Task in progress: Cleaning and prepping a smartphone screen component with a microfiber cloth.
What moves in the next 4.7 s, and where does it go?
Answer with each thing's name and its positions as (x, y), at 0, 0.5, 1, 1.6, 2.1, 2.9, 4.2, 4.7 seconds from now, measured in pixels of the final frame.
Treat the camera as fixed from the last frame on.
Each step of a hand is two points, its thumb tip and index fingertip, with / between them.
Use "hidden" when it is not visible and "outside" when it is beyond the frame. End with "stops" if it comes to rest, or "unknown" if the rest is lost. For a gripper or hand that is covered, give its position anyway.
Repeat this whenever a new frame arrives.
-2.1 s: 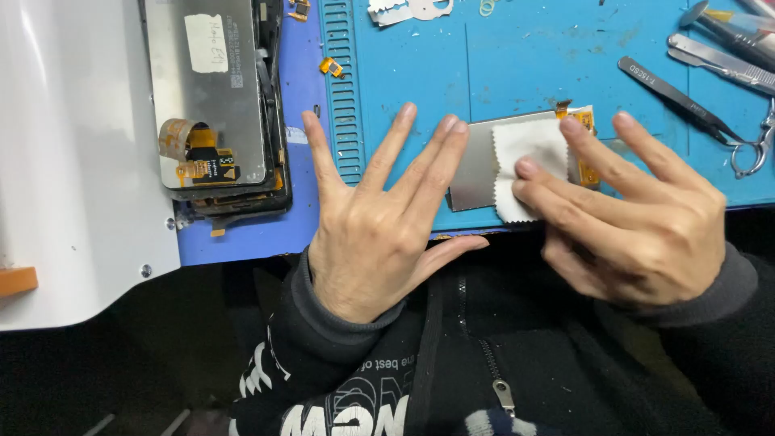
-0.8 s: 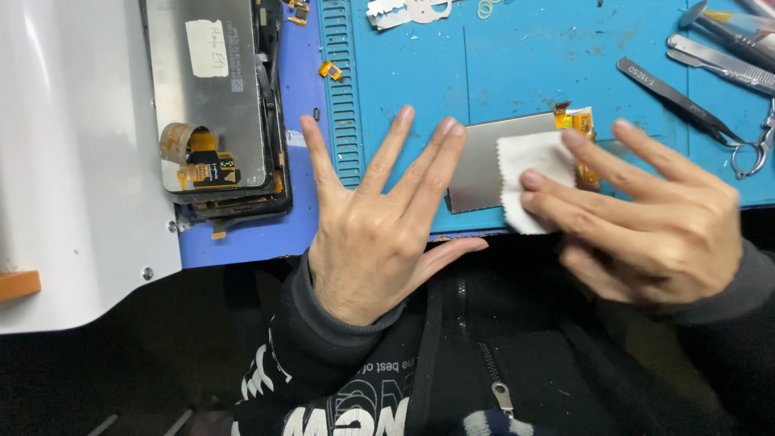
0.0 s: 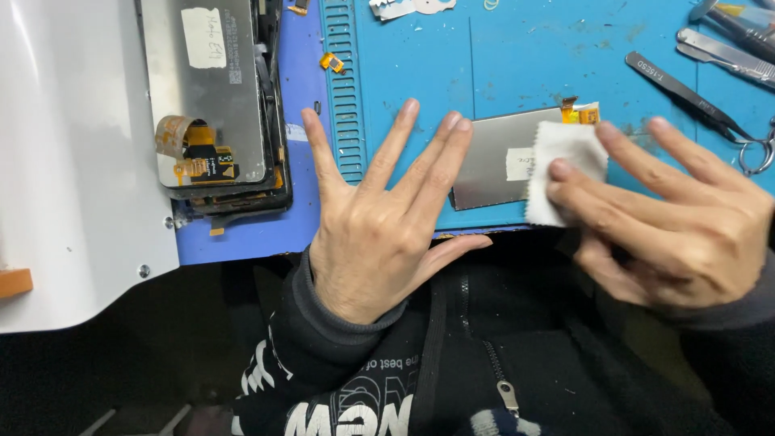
white microfiber cloth: (566, 172) (579, 168) (554, 179) (509, 173) (550, 184) (556, 185) (477, 168) (476, 196)
left hand: (485, 247)/(463, 122) (485, 250)/(460, 125) (486, 249)/(462, 124) (483, 247)/(463, 127) (484, 244)/(465, 123) (483, 248)/(466, 124) (473, 247)/(454, 115) (481, 250)/(445, 116)
right hand: (589, 230)/(559, 179) (611, 228)/(577, 171) (580, 234)/(547, 185) (536, 227)/(501, 179) (584, 234)/(545, 191) (589, 245)/(548, 199) (477, 229)/(451, 174) (494, 253)/(459, 208)

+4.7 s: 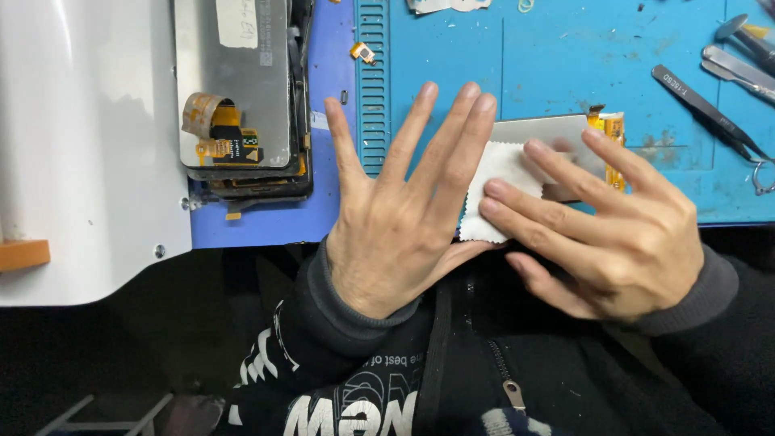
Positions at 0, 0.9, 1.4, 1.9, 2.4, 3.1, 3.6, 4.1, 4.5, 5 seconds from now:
white microfiber cloth: (503, 191) (513, 114) (611, 183) (637, 163) (619, 120) (648, 153) (638, 114) (656, 120) (648, 134) (647, 104)
left hand: (501, 247)/(481, 108) (504, 245)/(486, 100) (512, 241)/(496, 108) (524, 240)/(502, 103) (521, 236)/(502, 99) (518, 237)/(503, 101) (517, 234)/(502, 104) (518, 242)/(509, 91) (518, 241)/(507, 94) (515, 239)/(498, 93)
right hand: (517, 250)/(486, 202) (494, 186)/(485, 113) (603, 248)/(597, 194) (590, 220)/(600, 155) (583, 192)/(599, 117) (612, 229)/(635, 154) (593, 186)/(621, 109) (614, 192)/(639, 108) (611, 207)/(633, 127) (604, 177)/(628, 91)

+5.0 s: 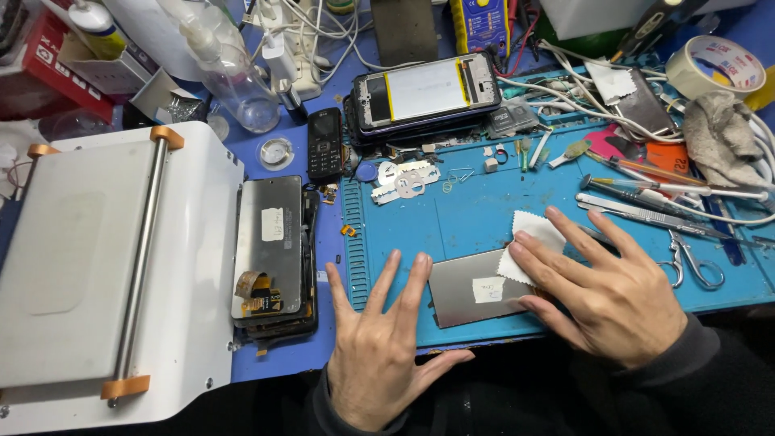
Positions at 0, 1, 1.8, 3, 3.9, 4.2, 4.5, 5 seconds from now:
white microfiber cloth: (530, 248) (543, 271) (567, 302) (647, 274) (655, 227) (643, 241) (632, 232) (635, 237)
smartphone screen panel, black front and silver back: (484, 286) (484, 286) (484, 286) (484, 286) (483, 287) (483, 295) (480, 297) (456, 286)
left hand: (472, 360)/(416, 258) (471, 361)/(418, 259) (475, 361)/(421, 261) (479, 358)/(438, 267) (484, 328)/(458, 248) (468, 327)/(450, 253) (437, 325)/(417, 269) (463, 340)/(475, 320)
right hand: (527, 301)/(512, 242) (540, 325)/(527, 263) (571, 334)/(552, 309) (686, 275)/(639, 252) (688, 243)/(664, 222) (666, 244)/(659, 227) (655, 234)/(647, 219) (659, 244)/(657, 233)

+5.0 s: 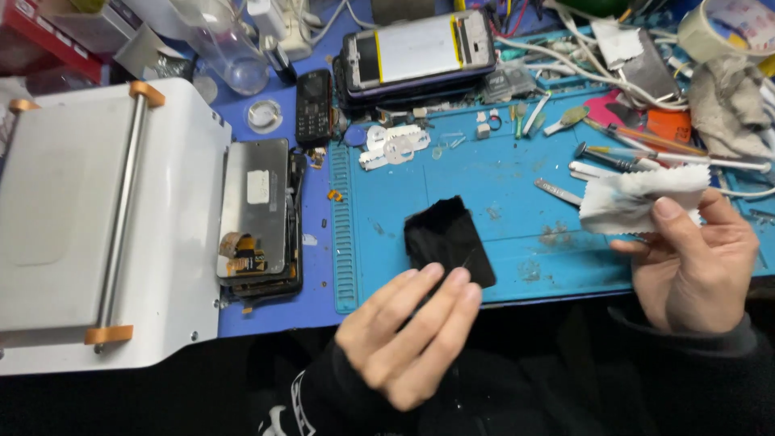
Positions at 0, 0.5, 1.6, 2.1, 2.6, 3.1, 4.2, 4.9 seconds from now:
white microfiber cloth: (642, 199) (665, 203) (662, 218) (664, 219) (651, 218) (514, 241) (469, 249) (482, 284)
smartphone screen panel, black front and silver back: (451, 247) (478, 270) (477, 246) (471, 253) (495, 252) (511, 245) stops
left hand: (455, 302)/(468, 283) (520, 345)/(535, 324) (535, 299)/(489, 182) (448, 305)/(404, 203) (464, 307)/(416, 216) (454, 302)/(408, 213) (448, 294)/(410, 219) (447, 293)/(412, 217)
right hand: (666, 208)/(665, 196) (711, 219)/(684, 208) (695, 229)/(674, 207) (697, 235)/(679, 209) (682, 229)/(667, 200) (525, 273)/(498, 241) (464, 315)/(448, 237) (489, 346)/(465, 278)

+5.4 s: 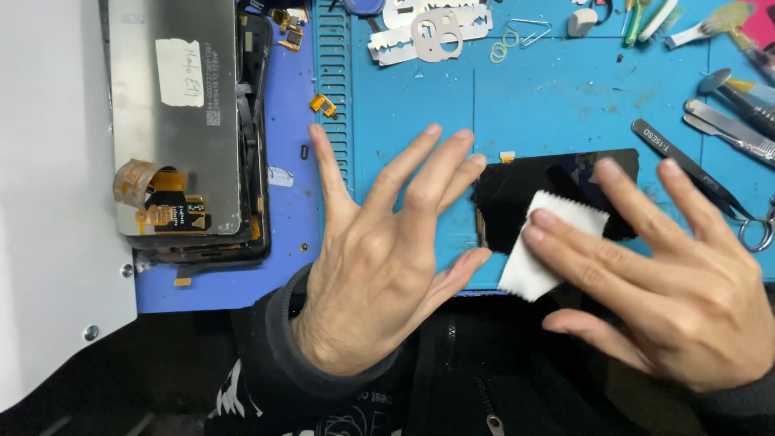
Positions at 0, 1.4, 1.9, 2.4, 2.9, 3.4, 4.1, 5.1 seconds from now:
white microfiber cloth: (552, 246) (552, 185) (499, 198) (521, 231) (508, 184) (517, 218) (536, 248) (588, 245)
left hand: (481, 255)/(462, 150) (479, 258)/(459, 147) (480, 255)/(466, 154) (472, 270)/(464, 157) (482, 260)/(451, 148) (480, 267)/(446, 148) (480, 258)/(447, 144) (493, 256)/(475, 144)
right hand: (550, 321)/(535, 232) (549, 262)/(543, 172) (493, 295)/(482, 201) (520, 322)/(498, 235) (483, 269)/(481, 169) (509, 307)/(503, 218) (548, 327)/(518, 249) (611, 332)/(604, 246)

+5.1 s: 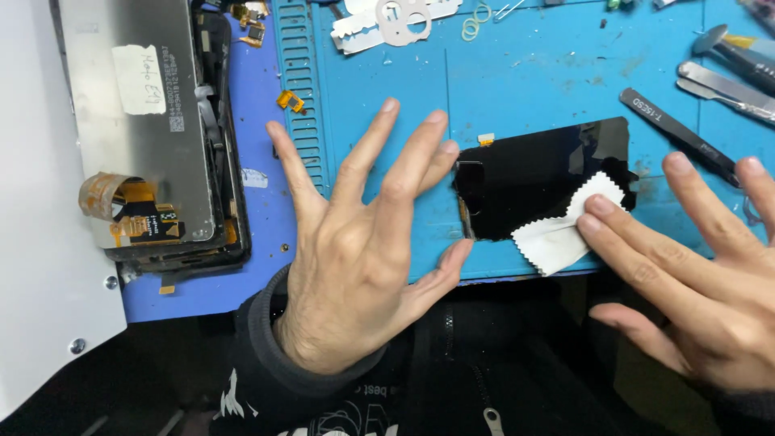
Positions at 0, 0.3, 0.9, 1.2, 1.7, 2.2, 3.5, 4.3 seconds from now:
white microfiber cloth: (569, 225) (563, 236) (721, 228) (587, 191) (613, 177) (625, 149) (614, 149) (527, 184)
left hand: (466, 245)/(429, 132) (470, 243)/(435, 135) (475, 240)/(436, 130) (471, 241)/(440, 137) (472, 242)/(441, 124) (476, 242)/(439, 118) (476, 246)/(450, 142) (473, 246)/(442, 140)
right hand: (598, 313)/(584, 226) (552, 283)/(551, 229) (764, 238)/outside (604, 237)/(599, 191) (580, 256)/(603, 172) (580, 204)/(622, 119) (565, 215)/(605, 129) (507, 253)/(514, 176)

